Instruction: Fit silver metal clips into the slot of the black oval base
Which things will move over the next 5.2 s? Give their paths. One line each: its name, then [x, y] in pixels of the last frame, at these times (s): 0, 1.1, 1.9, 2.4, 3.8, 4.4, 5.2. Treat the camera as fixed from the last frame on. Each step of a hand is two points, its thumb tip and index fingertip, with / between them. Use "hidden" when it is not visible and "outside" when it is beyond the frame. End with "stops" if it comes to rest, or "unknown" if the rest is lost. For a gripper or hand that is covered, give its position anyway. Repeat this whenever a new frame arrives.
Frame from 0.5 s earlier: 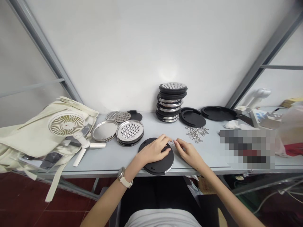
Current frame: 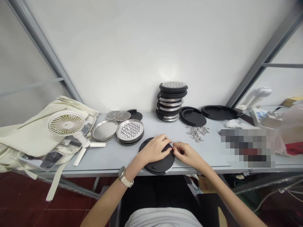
left hand: [171, 149]/[173, 145] [170, 148]/[173, 141] [171, 148]/[177, 139] stops
right hand: [173, 149]/[179, 155] [173, 144]/[173, 149] [173, 145]/[170, 148] stops

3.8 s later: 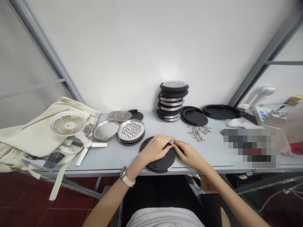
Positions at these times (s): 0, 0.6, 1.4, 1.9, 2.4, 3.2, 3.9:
left hand: [172, 146]/[176, 140] [172, 146]/[176, 141] [172, 147]/[177, 141] [169, 144]/[175, 139] [171, 148]/[176, 138] [172, 147]/[173, 144] [171, 145]/[172, 145]
right hand: [173, 146]/[171, 148] [173, 146]/[171, 148] [173, 146]/[171, 148] [175, 145]/[176, 151] [174, 146]/[176, 151] [174, 146]/[176, 152] [175, 145]/[178, 153]

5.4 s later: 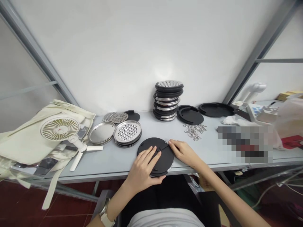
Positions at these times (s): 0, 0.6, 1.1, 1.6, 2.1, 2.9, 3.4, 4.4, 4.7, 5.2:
right hand: [170, 143]/[172, 151] [170, 145]/[171, 152] [172, 142]/[167, 141] [170, 145]/[165, 142] [170, 144]/[165, 142] [170, 144]/[165, 141] [171, 144]/[165, 142] [171, 144]/[166, 144] [171, 144]/[165, 142] [171, 146]/[163, 140]

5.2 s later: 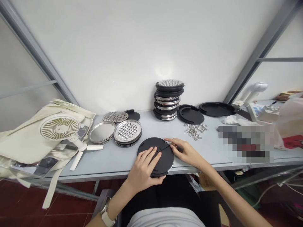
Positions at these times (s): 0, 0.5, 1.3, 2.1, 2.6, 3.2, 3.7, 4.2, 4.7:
right hand: [171, 146]/[163, 139] [170, 145]/[163, 140] [171, 144]/[166, 143] stops

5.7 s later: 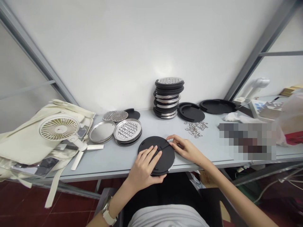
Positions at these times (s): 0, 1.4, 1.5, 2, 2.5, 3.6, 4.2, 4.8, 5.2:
right hand: [170, 143]/[167, 141] [171, 143]/[165, 141] [171, 143]/[166, 142] [171, 143]/[167, 141] [171, 143]/[168, 143] [171, 143]/[165, 140] [171, 143]/[166, 141] [173, 139]/[173, 142] [173, 138]/[167, 137]

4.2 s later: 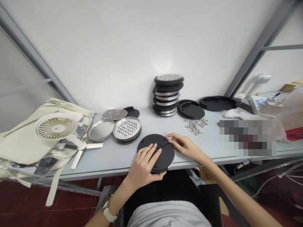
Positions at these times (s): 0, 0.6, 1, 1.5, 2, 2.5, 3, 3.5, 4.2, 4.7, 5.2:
right hand: [170, 140]/[165, 139] [173, 137]/[172, 139] [172, 136]/[167, 135] [170, 137]/[167, 139] [169, 138]/[167, 139] [171, 140]/[167, 139] [171, 141]/[166, 139] [171, 142]/[167, 140] [173, 139]/[171, 142] [172, 139]/[167, 138] [171, 140]/[165, 139]

